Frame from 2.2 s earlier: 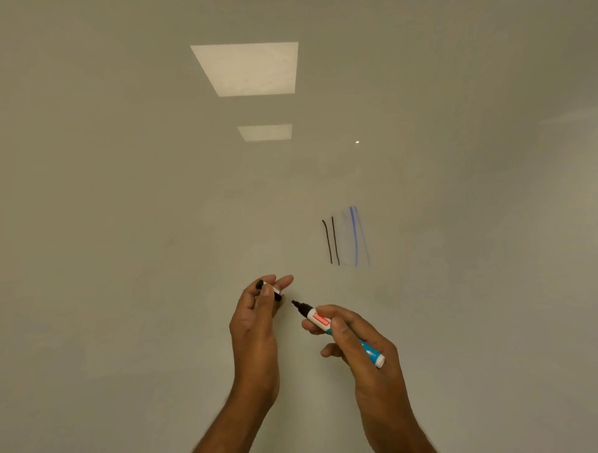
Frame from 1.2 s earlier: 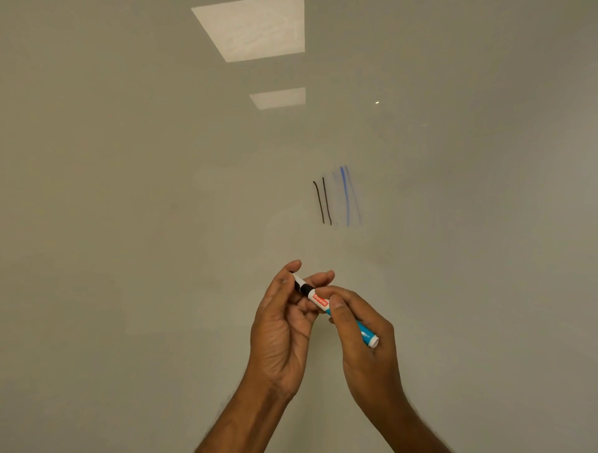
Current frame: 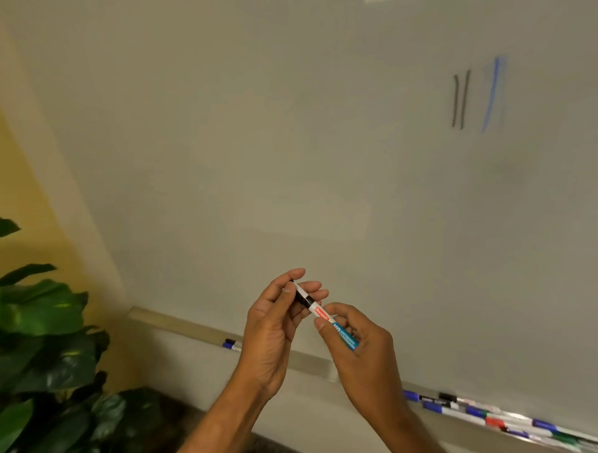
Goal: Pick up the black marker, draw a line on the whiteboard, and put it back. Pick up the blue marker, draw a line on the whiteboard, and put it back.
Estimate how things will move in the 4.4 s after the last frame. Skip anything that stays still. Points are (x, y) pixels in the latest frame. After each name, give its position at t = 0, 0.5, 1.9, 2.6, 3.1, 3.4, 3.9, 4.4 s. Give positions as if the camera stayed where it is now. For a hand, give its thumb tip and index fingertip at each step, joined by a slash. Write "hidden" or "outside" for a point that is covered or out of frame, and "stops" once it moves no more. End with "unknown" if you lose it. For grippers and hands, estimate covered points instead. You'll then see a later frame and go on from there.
black marker with white and teal barrel: (325, 315) (225, 401) outside outside hidden hidden hidden hidden
black and white marker cap: (302, 294) (218, 385) outside hidden hidden hidden hidden hidden
left hand: (290, 285)/(303, 272) (200, 382)/(207, 358) outside outside/(159, 445) (221, 424)/(210, 396) (267, 406)/(255, 374) (358, 394)/(341, 361) (386, 387)/(370, 355)
right hand: (319, 321)/(320, 316) (234, 404)/(237, 395) outside outside/(212, 439) (238, 424)/(248, 401) (285, 406)/(298, 380) (403, 396)/(416, 368) (433, 392)/(446, 371)

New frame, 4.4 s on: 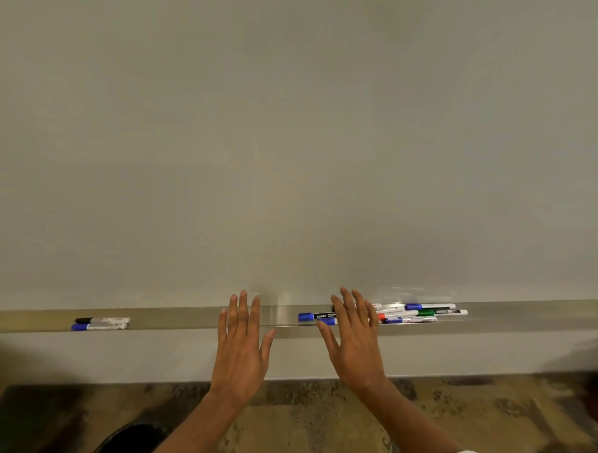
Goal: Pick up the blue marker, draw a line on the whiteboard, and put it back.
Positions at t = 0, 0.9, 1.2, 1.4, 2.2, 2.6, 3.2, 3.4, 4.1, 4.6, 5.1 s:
blue marker with white barrel: (325, 316) (323, 316) (318, 313) (302, 305) (261, 236) (266, 198) (274, 138) (276, 122) (295, 46) outside outside
blue marker cap: (306, 317) (302, 316) (296, 311) (281, 302) (246, 197) (245, 134) (247, 67) (247, 46) outside outside outside
left hand: (271, 331)/(253, 300) (266, 325)/(263, 301) (260, 322)/(261, 302) (256, 313)/(258, 297) (238, 192)/(263, 193) (247, 119)/(285, 151) (253, 28)/(286, 76) (254, 12)/(288, 57) outside outside outside
right hand: (319, 323)/(332, 295) (311, 327)/(306, 313) (305, 324)/(300, 308) (292, 316)/(286, 299) (255, 214)/(243, 194) (237, 130)/(225, 173) (258, 51)/(231, 111) (258, 22)/(231, 93) outside outside outside

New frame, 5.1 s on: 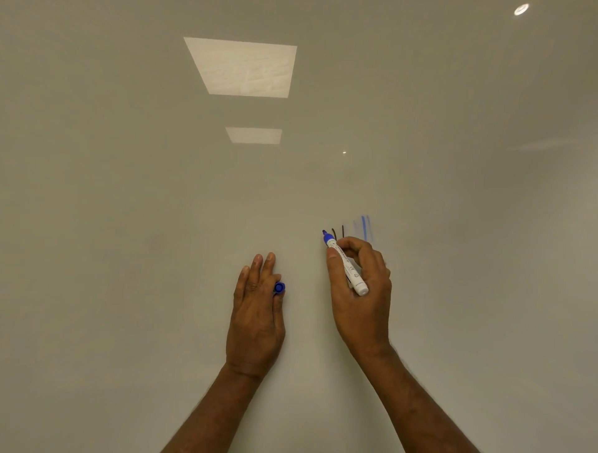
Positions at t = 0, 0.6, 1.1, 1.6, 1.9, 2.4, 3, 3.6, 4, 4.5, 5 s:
blue marker with white barrel: (346, 263) (349, 308) (336, 264) (339, 323) (336, 345) (311, 365) (313, 372) (294, 398) (287, 433) outside outside
blue marker cap: (279, 288) (282, 287) (284, 287) (281, 286) (268, 293) (260, 316) (282, 343) (262, 371) (259, 414) outside outside
left hand: (277, 287)/(267, 258) (280, 288)/(279, 274) (280, 289)/(279, 278) (281, 289)/(279, 278) (275, 302)/(264, 275) (270, 331)/(280, 309) (288, 356)/(302, 341) (283, 389)/(295, 367) (296, 444)/(303, 414) outside outside
right hand: (333, 256)/(339, 244) (337, 306)/(342, 287) (325, 257)/(330, 243) (332, 319)/(336, 308) (331, 354)/(331, 341) (336, 386)/(318, 363) (345, 402)/(325, 377) (342, 443)/(331, 427) outside outside outside

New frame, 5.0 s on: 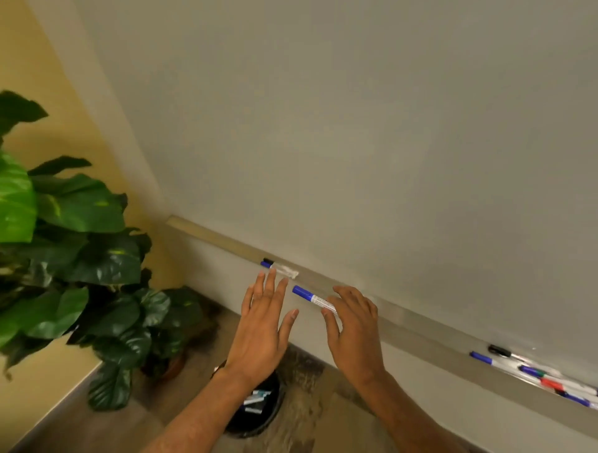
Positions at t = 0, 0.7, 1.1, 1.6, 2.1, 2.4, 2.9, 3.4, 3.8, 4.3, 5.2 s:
blue marker with white barrel: (317, 300) (269, 367) (258, 380) (251, 390) (259, 395) (259, 395) (259, 395) (259, 395) (259, 395) hidden hidden
blue marker cap: (302, 292) (256, 365) (247, 379) (238, 391) (249, 395) (249, 395) (249, 395) (249, 395) hidden hidden hidden
blue marker with white and black barrel: (503, 367) (503, 367) (503, 367) (503, 367) (503, 367) (503, 367) (503, 367) (503, 367) (503, 367) (504, 369) (468, 308)
blue marker cap: (480, 358) (480, 358) (480, 358) (480, 358) (480, 358) (480, 358) (480, 358) (480, 358) (480, 358) (482, 357) (463, 297)
left hand: (295, 310)/(285, 275) (218, 357)/(213, 336) (209, 365)/(206, 345) (202, 372)/(198, 352) (233, 356)/(225, 335) (281, 340)/(271, 315) (382, 334)/(370, 304) (459, 347)/(448, 314) (473, 351)/(462, 319) (462, 344)/(453, 323) (464, 298)/(465, 288)
right hand: (322, 315)/(326, 299) (255, 360)/(257, 358) (242, 368)/(245, 367) (235, 361)/(243, 351) (265, 354)/(271, 338) (300, 339)/(307, 323) (406, 344)/(423, 322) (502, 367)/(523, 346) (509, 369)/(512, 350) (488, 363)/(485, 348) (471, 307)/(466, 298)

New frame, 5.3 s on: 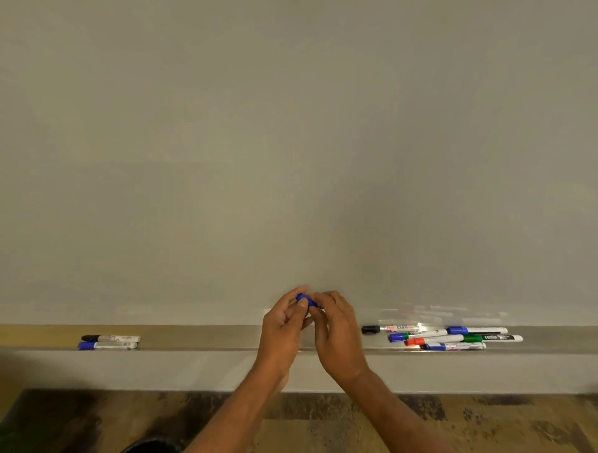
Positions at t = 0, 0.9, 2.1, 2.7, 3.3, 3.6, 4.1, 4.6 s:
blue marker with white and black barrel: (318, 306) (283, 234) outside outside outside outside outside outside
blue marker cap: (305, 299) (252, 174) outside outside outside outside outside outside
left hand: (304, 303)/(308, 290) (235, 157)/(278, 164) outside outside outside outside outside outside
right hand: (314, 309)/(306, 298) (266, 174)/(254, 236) outside unknown

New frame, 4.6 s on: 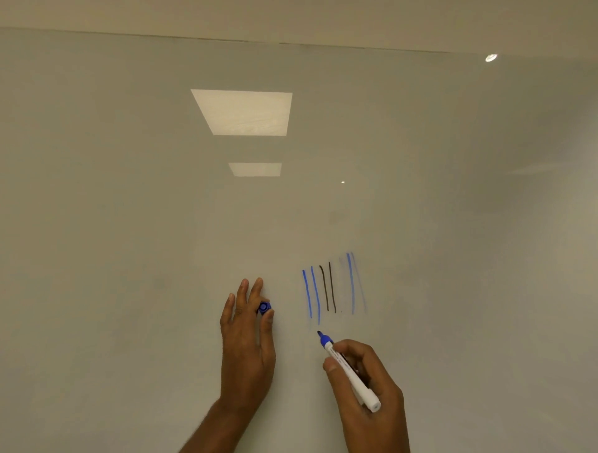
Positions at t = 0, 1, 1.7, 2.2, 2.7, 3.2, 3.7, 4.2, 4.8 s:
blue marker with white and black barrel: (349, 372) (325, 444) outside outside outside outside outside outside outside
blue marker cap: (264, 307) (283, 408) outside outside outside outside outside outside outside
left hand: (266, 310)/(256, 280) (271, 393)/(282, 372) (253, 450)/(272, 421) outside outside outside outside outside outside
right hand: (323, 365)/(332, 352) (320, 437)/(295, 420) outside outside outside outside outside outside outside

